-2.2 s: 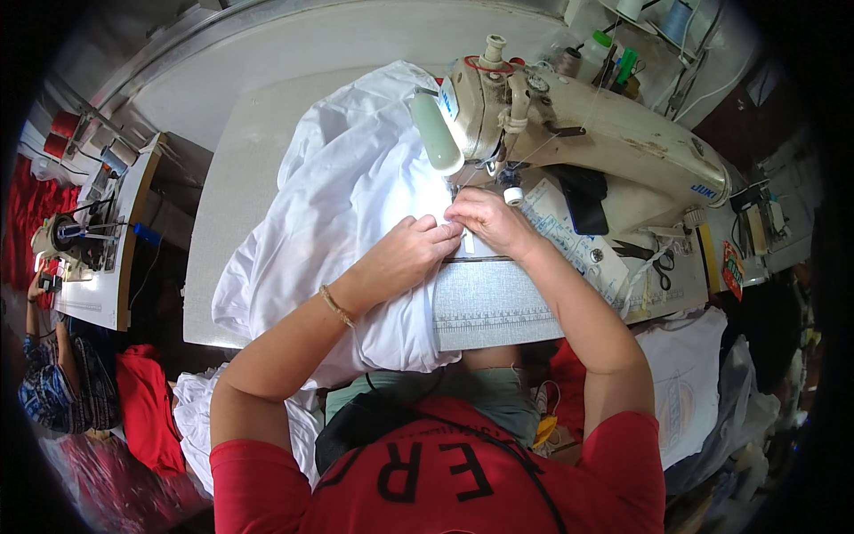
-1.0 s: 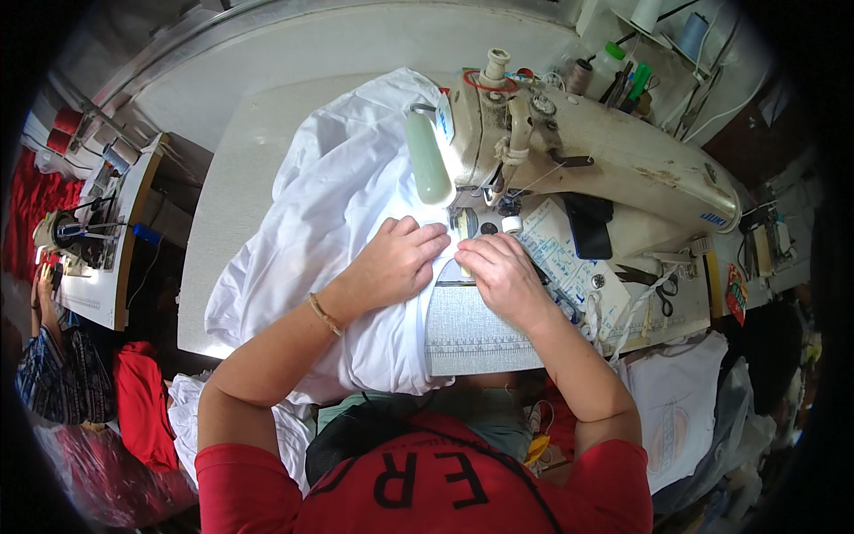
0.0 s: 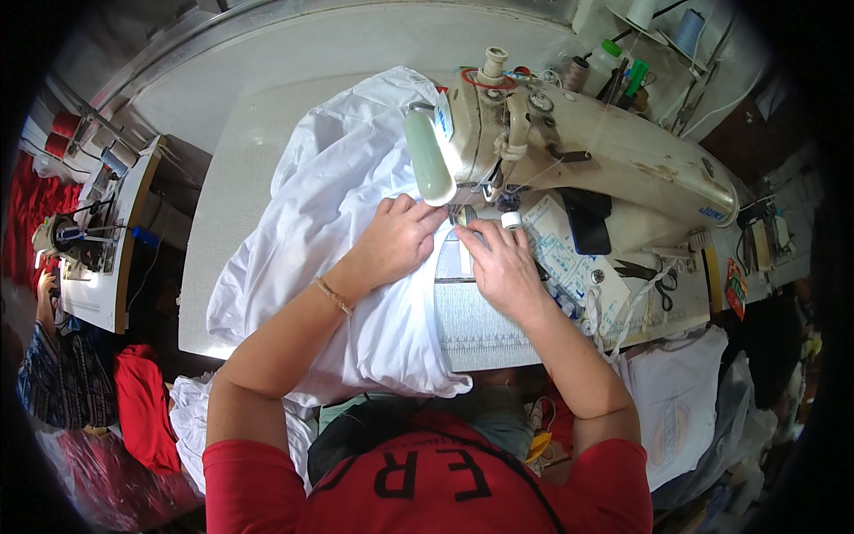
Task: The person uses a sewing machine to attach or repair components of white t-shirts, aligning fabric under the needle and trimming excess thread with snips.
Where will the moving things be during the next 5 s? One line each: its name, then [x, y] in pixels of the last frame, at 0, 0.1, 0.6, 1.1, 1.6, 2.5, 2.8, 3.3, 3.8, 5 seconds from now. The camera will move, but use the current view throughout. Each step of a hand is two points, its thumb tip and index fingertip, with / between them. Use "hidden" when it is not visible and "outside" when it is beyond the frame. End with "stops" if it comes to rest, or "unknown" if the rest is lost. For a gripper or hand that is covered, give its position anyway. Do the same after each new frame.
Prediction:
white t-shirt: [339, 227] [337, 228] [336, 231] [335, 231] [337, 233] [338, 225] [347, 227] [315, 243] [297, 264] [319, 228]
left hand: [425, 237]/[441, 215] [424, 234]/[440, 214] [429, 247]/[443, 231] [427, 252]/[443, 228] [421, 238]/[443, 220] [433, 206]/[441, 194] [414, 166]/[415, 159] [387, 261]/[388, 263] [369, 306]/[372, 288] [409, 328]/[396, 304]
right hand: [478, 255]/[464, 231] [479, 255]/[464, 231] [474, 257]/[455, 244] [623, 261]/[620, 242] [654, 275]/[659, 246] [492, 234]/[487, 220] [477, 186]/[469, 190] [467, 212]/[471, 205] [384, 297]/[393, 285] [406, 336]/[401, 306]

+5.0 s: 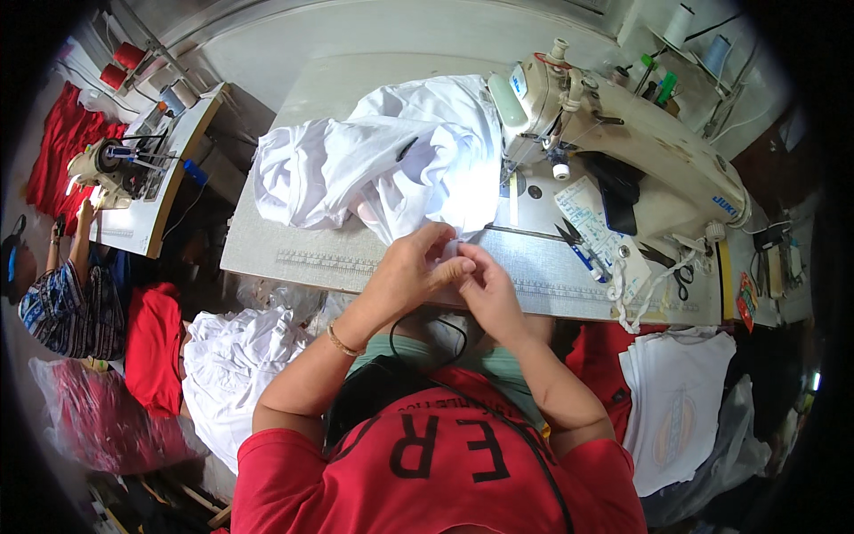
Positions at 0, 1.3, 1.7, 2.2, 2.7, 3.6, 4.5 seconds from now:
white t-shirt: [394, 163] [393, 160] [395, 160] [392, 165] [411, 179] [400, 118] [402, 121]
left hand: [463, 260]/[452, 239] [455, 238]/[453, 231] [458, 244]/[457, 235] [451, 240]/[448, 232] [477, 295]/[482, 284] [478, 173]/[494, 162] [476, 178]/[489, 165]
right hand: [455, 272]/[453, 247] [472, 246]/[471, 239] [490, 236]/[477, 221] [472, 242]/[468, 231] [488, 246]/[482, 239] [528, 184]/[530, 181] [755, 204]/[743, 202]

